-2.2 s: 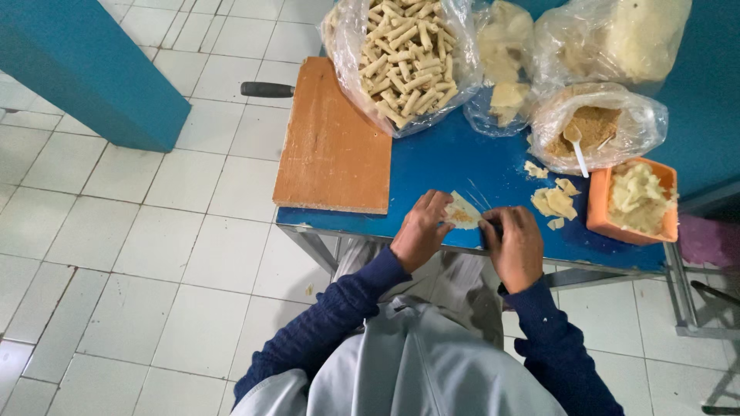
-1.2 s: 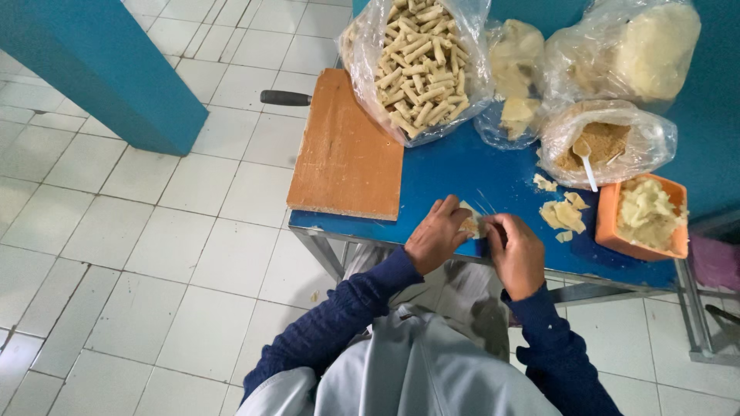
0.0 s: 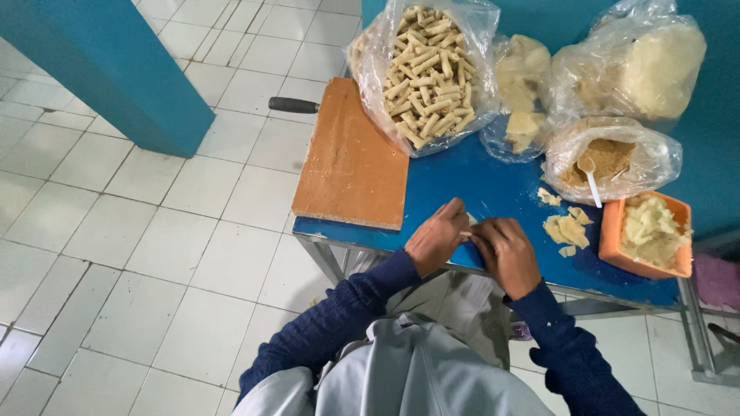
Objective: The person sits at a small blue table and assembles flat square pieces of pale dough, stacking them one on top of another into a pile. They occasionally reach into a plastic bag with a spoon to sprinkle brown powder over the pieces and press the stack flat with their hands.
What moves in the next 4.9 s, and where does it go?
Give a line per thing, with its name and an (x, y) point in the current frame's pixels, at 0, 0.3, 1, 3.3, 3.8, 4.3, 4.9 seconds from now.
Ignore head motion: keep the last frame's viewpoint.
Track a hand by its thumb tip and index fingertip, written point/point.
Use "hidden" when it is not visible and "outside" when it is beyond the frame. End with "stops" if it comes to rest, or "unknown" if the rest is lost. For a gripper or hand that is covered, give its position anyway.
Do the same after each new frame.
stack of pale dough squares: (523, 128) (523, 128) (523, 128) (523, 128) hidden hidden (519, 168)
right hand: (476, 237)/(475, 229) (472, 234)/(473, 228) (478, 234)/(476, 225) (551, 85)/(548, 77) (526, 113)/(511, 85) (518, 112)/(520, 103) (526, 151)/(529, 139)

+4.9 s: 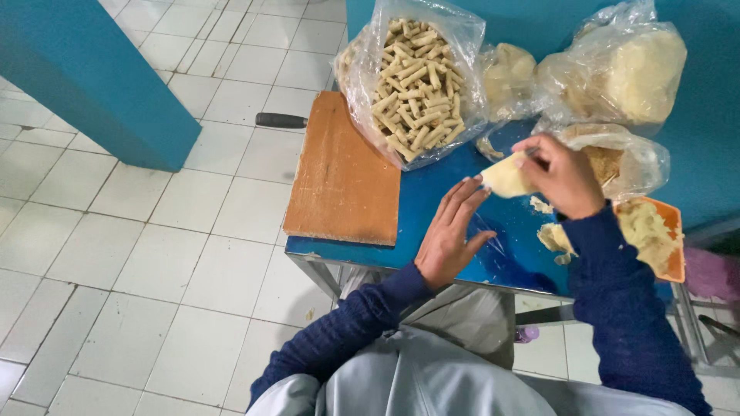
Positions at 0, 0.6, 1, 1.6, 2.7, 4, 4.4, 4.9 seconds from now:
stack of pale dough squares: (510, 176) (460, 204) (452, 214) (455, 222) (448, 230) stops
thin translucent dough square: hidden hidden hidden hidden (480, 219) (476, 204) stops
left hand: (485, 233)/(481, 198) (444, 205)/(461, 193) (442, 213)/(447, 212) (438, 217)/(442, 221) (444, 228)/(440, 227) (435, 226)/(438, 227) (438, 228)/(440, 231) (439, 226)/(446, 229)
right hand: (517, 159)/(518, 146) (507, 131)/(518, 120) (467, 205)/(465, 182) (483, 233)/(475, 221) (499, 216)/(497, 214) (486, 211)/(486, 207) (479, 224)/(478, 214) (463, 233)/(464, 225)

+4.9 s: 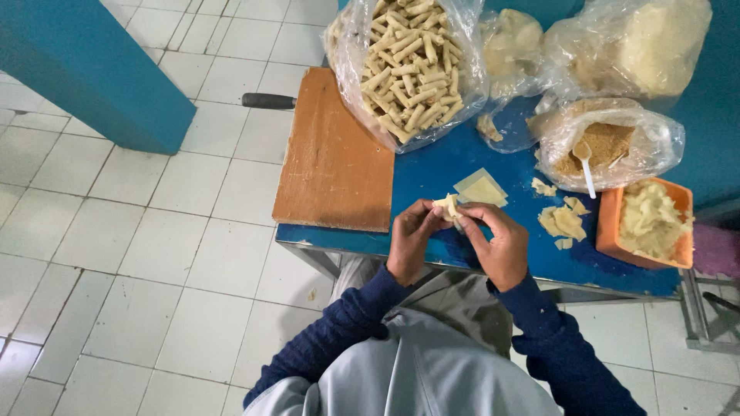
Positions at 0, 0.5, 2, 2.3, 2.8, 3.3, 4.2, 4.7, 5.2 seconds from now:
torn pale dough sheet: hidden hidden hidden (464, 209) (512, 210) (571, 220) stops
left hand: (438, 209)/(444, 212) (453, 217)/(449, 211) (436, 208)/(435, 206) (438, 210)/(436, 211) (431, 206)/(432, 207) (440, 207)/(442, 211) (452, 218)/(449, 208) (443, 214)/(431, 210) (440, 217)/(429, 195)
right hand: (461, 216)/(462, 208) (468, 220)/(461, 215) (473, 213)/(475, 202) (466, 214)/(468, 210) (528, 207)/(523, 196) (491, 217)/(498, 203) (467, 216)/(463, 213) (512, 200)/(507, 200) (488, 223)/(483, 217)

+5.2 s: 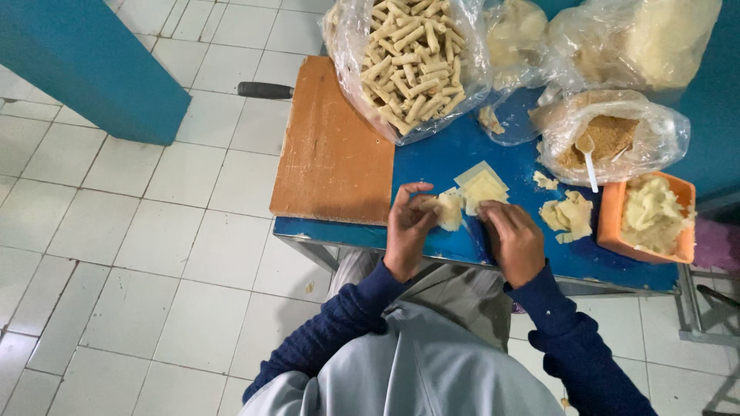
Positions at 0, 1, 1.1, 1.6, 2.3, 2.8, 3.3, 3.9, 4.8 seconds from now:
stack of pale dough squares: (449, 209) (479, 201) (480, 203) (484, 198) stops
left hand: (439, 211)/(429, 188) (470, 214)/(468, 183) (468, 222)/(473, 193) (476, 246)/(478, 214) (476, 245)/(478, 213) (476, 244)/(477, 212) (475, 241)/(470, 211) (477, 240)/(468, 216) (479, 244)/(465, 217)
right hand: (488, 217)/(483, 210) (487, 213)/(501, 200) (487, 213)/(500, 200) (589, 232)/(599, 221) (621, 259)/(653, 248) (621, 252)/(644, 227) (512, 218)/(483, 194) (514, 209)/(478, 187) (616, 258)/(636, 252)

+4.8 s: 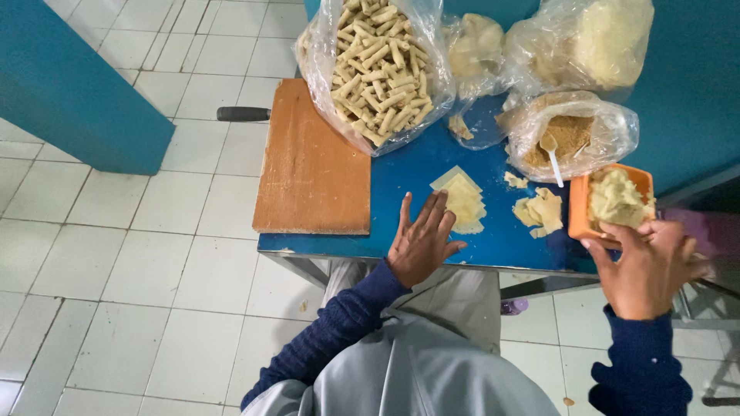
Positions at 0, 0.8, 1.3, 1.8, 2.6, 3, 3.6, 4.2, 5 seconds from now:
white plastic spoon: (553, 158) (553, 158) (553, 158) (553, 158) (553, 158) (553, 158) (556, 155) (558, 160) (572, 167)
left hand: (462, 247)/(447, 221) (465, 244)/(449, 217) (466, 242)/(450, 210) (457, 225)/(448, 195) (458, 226)/(448, 195) (458, 223)/(448, 193) (456, 220)/(448, 192) (454, 222)/(447, 194) (444, 224)/(432, 210)
right hand: (594, 250)/(612, 243) (606, 253)/(613, 254) (497, 209)/(467, 184) (496, 199)/(466, 177) (498, 179)/(462, 161) (500, 191)/(476, 171) (563, 175)/(567, 158) (573, 165)/(568, 160) (593, 184)/(587, 176)

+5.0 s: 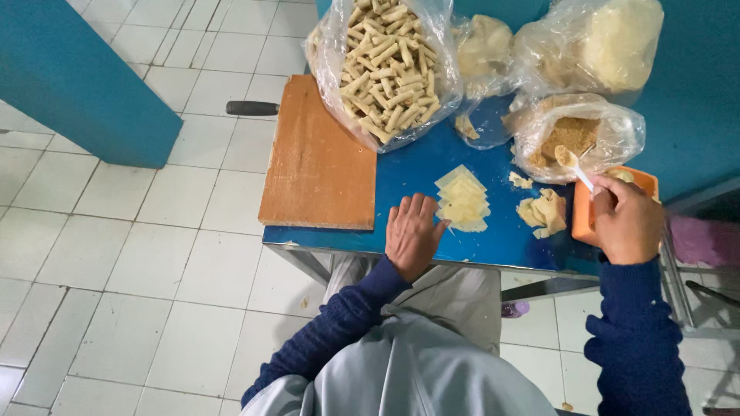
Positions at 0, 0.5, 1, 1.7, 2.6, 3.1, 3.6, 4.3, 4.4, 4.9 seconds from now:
white plastic spoon: (577, 170) (485, 222) (479, 223) (558, 157) stops
left hand: (447, 223)/(436, 209) (448, 223)/(436, 207) (444, 216)/(440, 210) (454, 219)/(452, 213) (457, 235)/(461, 216) (458, 238)/(462, 215) (459, 232)/(460, 217) (457, 217)/(458, 214) (460, 221)/(459, 215) (461, 217)/(459, 208)
right hand: (597, 187)/(592, 179) (513, 236)/(503, 223) (512, 250)/(497, 226) (561, 177)/(561, 161) (488, 228)/(493, 225) (476, 234)/(476, 208) (478, 217)/(477, 214) (468, 219)/(473, 215) stops

